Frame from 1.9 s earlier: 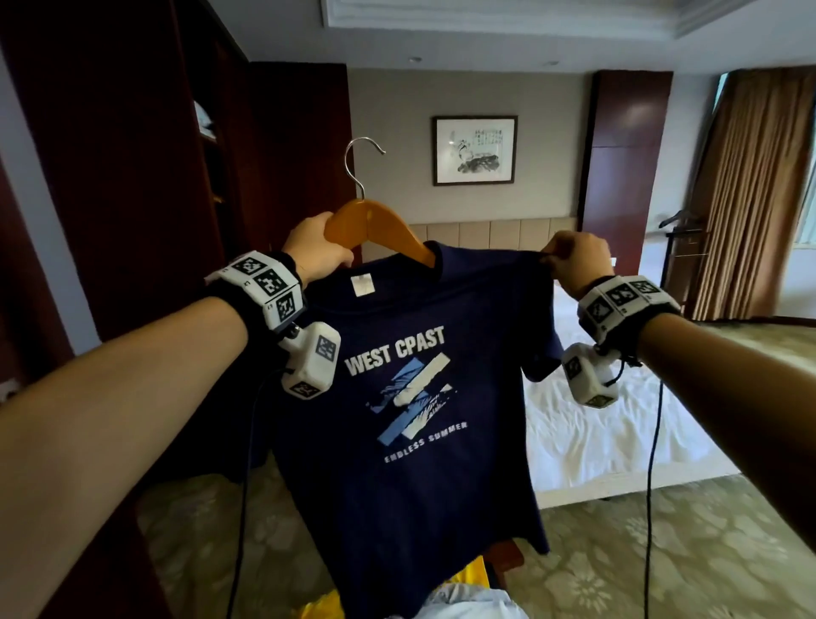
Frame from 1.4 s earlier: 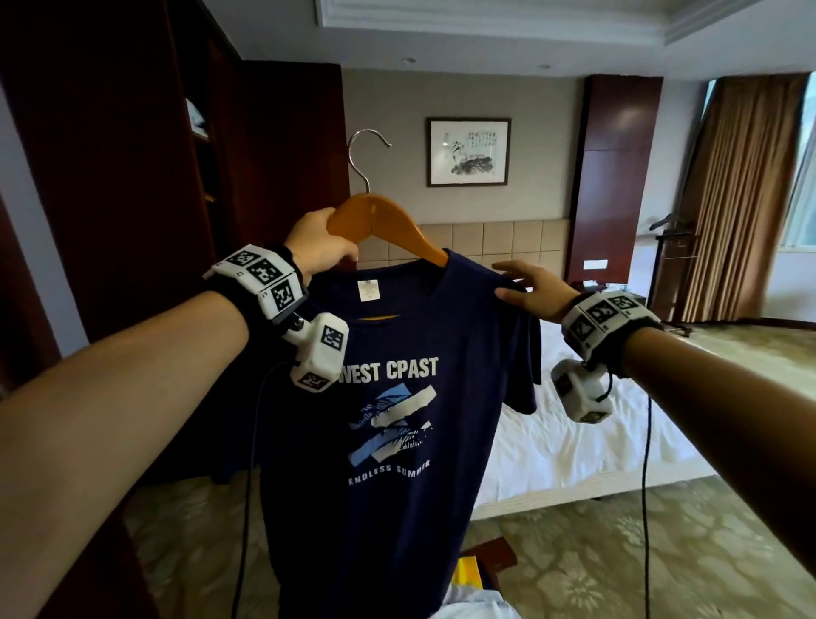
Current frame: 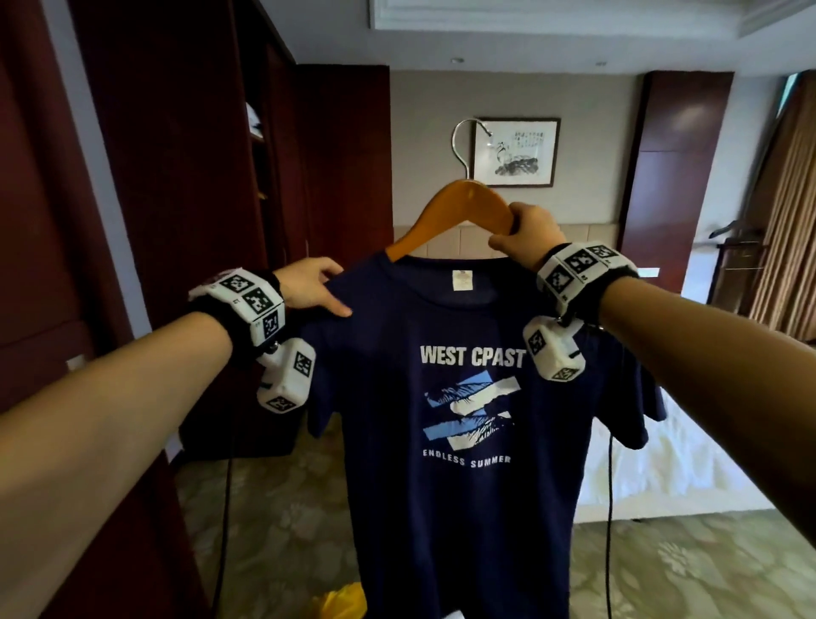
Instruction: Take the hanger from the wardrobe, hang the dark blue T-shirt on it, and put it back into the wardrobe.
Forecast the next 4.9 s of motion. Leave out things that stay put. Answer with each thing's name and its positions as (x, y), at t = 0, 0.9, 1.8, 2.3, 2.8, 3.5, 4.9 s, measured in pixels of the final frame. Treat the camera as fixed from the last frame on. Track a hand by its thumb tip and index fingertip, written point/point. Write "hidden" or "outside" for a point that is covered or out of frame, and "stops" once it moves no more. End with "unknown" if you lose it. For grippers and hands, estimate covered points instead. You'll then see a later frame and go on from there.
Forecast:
dark blue printed T-shirt: (465, 428) (450, 405) (417, 436) (435, 417) (427, 420) (453, 404) outside
wooden hanger with metal hook: (467, 202) (469, 198) (431, 221) (425, 212) (445, 209) (452, 176) outside
left hand: (348, 317)/(346, 281) (293, 312)/(309, 294) (418, 250)/(407, 226) (416, 244)/(408, 215) (431, 239)/(425, 210) (368, 233)/(368, 238) outside
right hand: (488, 240)/(496, 224) (487, 239)/(494, 226) (498, 234)/(490, 268) (506, 213)/(514, 244) (469, 239)/(479, 221) (469, 202)/(484, 184) outside

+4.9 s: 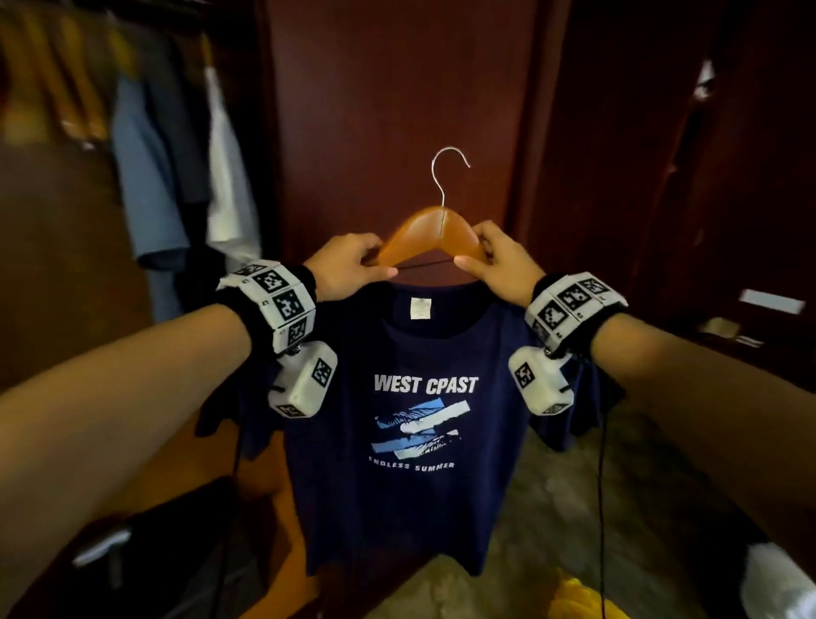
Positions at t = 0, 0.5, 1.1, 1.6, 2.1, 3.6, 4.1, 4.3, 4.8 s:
dark blue printed T-shirt: (411, 421) (160, 463) (182, 452) (124, 486) (128, 560) outside outside outside outside
wooden hanger with metal hook: (440, 230) (177, 233) (147, 264) (147, 296) (94, 307) outside outside outside outside
left hand: (395, 272)/(386, 262) (114, 272)/(107, 268) (98, 312)/(91, 310) (113, 345)/(100, 332) (20, 294)/(17, 305) outside outside outside outside
right hand: (453, 260)/(464, 244) (199, 267)/(214, 256) (172, 292)/(185, 279) (125, 292)/(148, 321) (74, 311)/(76, 324) outside outside outside outside

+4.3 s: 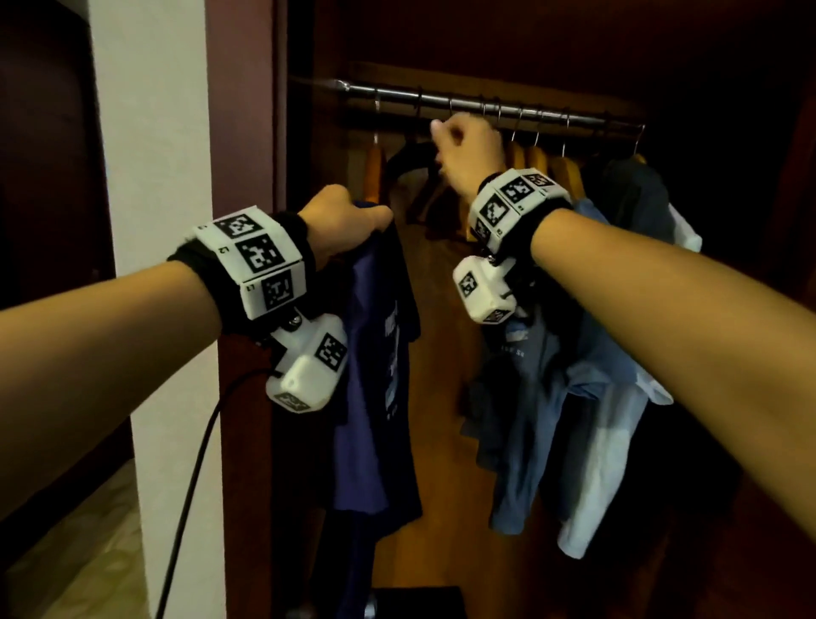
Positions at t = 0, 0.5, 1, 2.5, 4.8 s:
dark blue printed T-shirt: (370, 383) (401, 373) (417, 323) (430, 300) (430, 300)
wooden hanger with metal hook: (375, 168) (391, 144) (397, 127) hidden (380, 141)
dark red padded hanger: (460, 165) (460, 165) (460, 165) (460, 165) (443, 150)
left hand: (389, 215)/(376, 232) (406, 184)/(393, 196) (413, 155)/(398, 163) (414, 130)/(415, 130) (428, 161)/(413, 160)
right hand: (433, 121)/(436, 141) (453, 190)/(462, 143) (474, 207)/(462, 156) (478, 202)/(486, 160) (485, 232)/(479, 194)

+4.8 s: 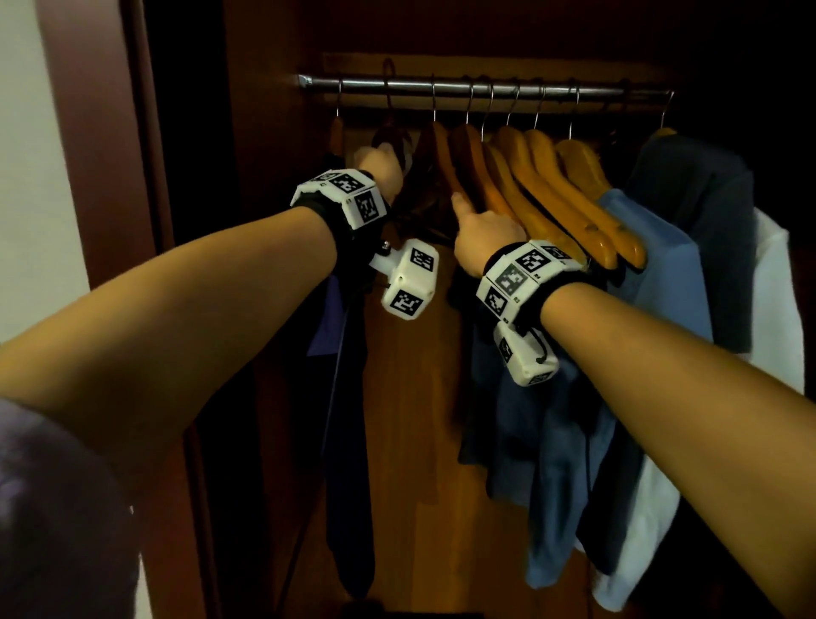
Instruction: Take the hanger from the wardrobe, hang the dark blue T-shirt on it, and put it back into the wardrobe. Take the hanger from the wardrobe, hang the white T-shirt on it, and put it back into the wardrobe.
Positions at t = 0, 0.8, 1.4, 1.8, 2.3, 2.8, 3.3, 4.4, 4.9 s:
dark red padded hanger: (393, 143) (364, 229) (463, 535) outside hidden hidden hidden hidden hidden
left hand: (390, 158)/(379, 158) (328, 165)/(340, 187) (374, 338)/(380, 391) (678, 495)/(702, 578) unknown
right hand: (468, 237)/(460, 192) (487, 257)/(485, 206) (536, 514)/(593, 429) outside unknown

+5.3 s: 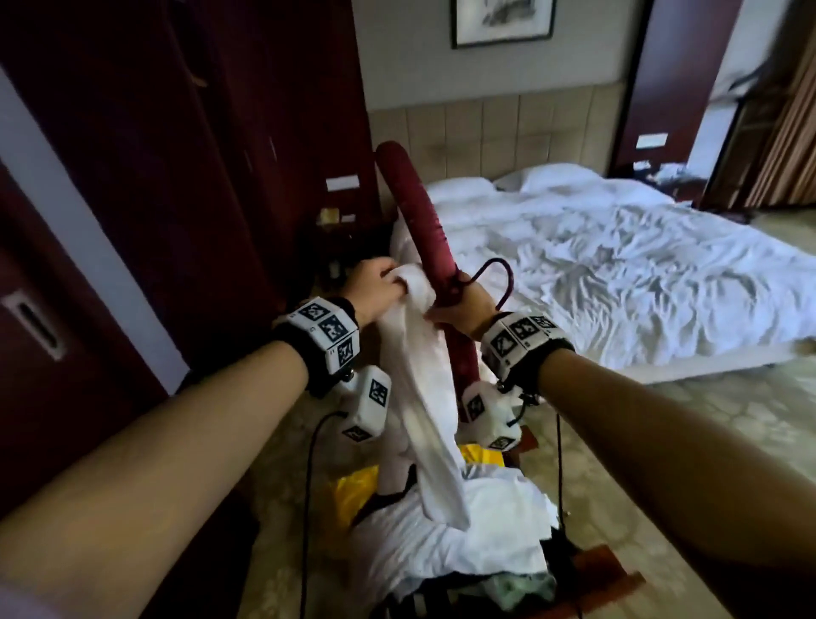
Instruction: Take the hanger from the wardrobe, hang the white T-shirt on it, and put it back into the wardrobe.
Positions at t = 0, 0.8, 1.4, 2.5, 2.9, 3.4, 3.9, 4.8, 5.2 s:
dark red padded hanger: (447, 283) (501, 29) (487, 116) (465, 128) (476, 65) (452, 33) outside (504, 197) (514, 172)
white T-shirt with small logo: (421, 408) (404, 335) (367, 333) (415, 352) (432, 317) (438, 330) (410, 298) (439, 345) (435, 308)
left hand: (401, 286)/(401, 289) (309, 235)/(309, 227) (337, 107)/(356, 93) (360, 175)/(368, 177) (364, 199)/(384, 178) (345, 204)/(354, 187) (403, 252)/(395, 241) (388, 148)/(408, 128) (351, 124)/(359, 105)
right hand: (433, 321)/(440, 298) (475, 106)/(479, 89) (459, 180)/(475, 156) (435, 184)/(449, 169) (433, 124)/(454, 103) (414, 100)/(431, 82) (406, 52)/(428, 41) (473, 239)/(476, 221) (480, 206)/(487, 184)

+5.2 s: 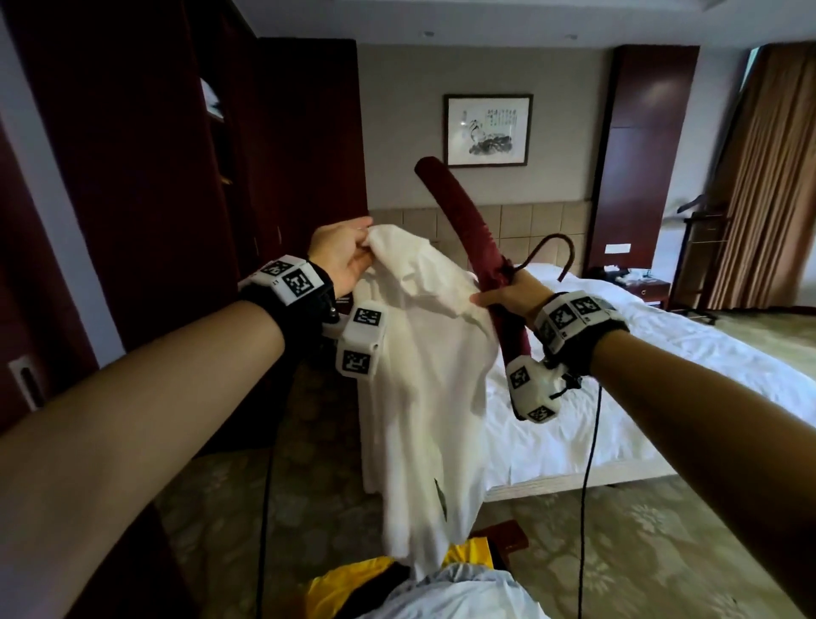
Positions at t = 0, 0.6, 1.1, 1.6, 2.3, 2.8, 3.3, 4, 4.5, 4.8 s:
dark red padded hanger: (496, 277) (459, 243) (458, 239) (489, 219) (553, 249) (554, 285) (517, 255) (406, 311) (454, 309) (463, 311)
white T-shirt with small logo: (427, 389) (432, 441) (438, 453) (436, 413) (453, 441) (488, 451) (399, 469) (410, 439) (414, 440) (418, 448)
left hand: (367, 236)/(373, 222) (410, 304)/(374, 293) (419, 335)/(418, 337) (405, 349)/(404, 340) (366, 348)/(377, 331) (425, 309)/(431, 310) (439, 301)/(444, 314) (308, 197)/(345, 219) (315, 293)/(300, 296) (306, 330)/(308, 328)
right hand: (468, 303)/(473, 285) (433, 275)/(441, 260) (428, 273)/(435, 262) (453, 247)/(467, 237) (525, 262)/(537, 257) (521, 279)/(532, 290) (494, 258)/(504, 252) (391, 334)/(394, 318) (443, 330)/(439, 315) (471, 327)/(459, 316)

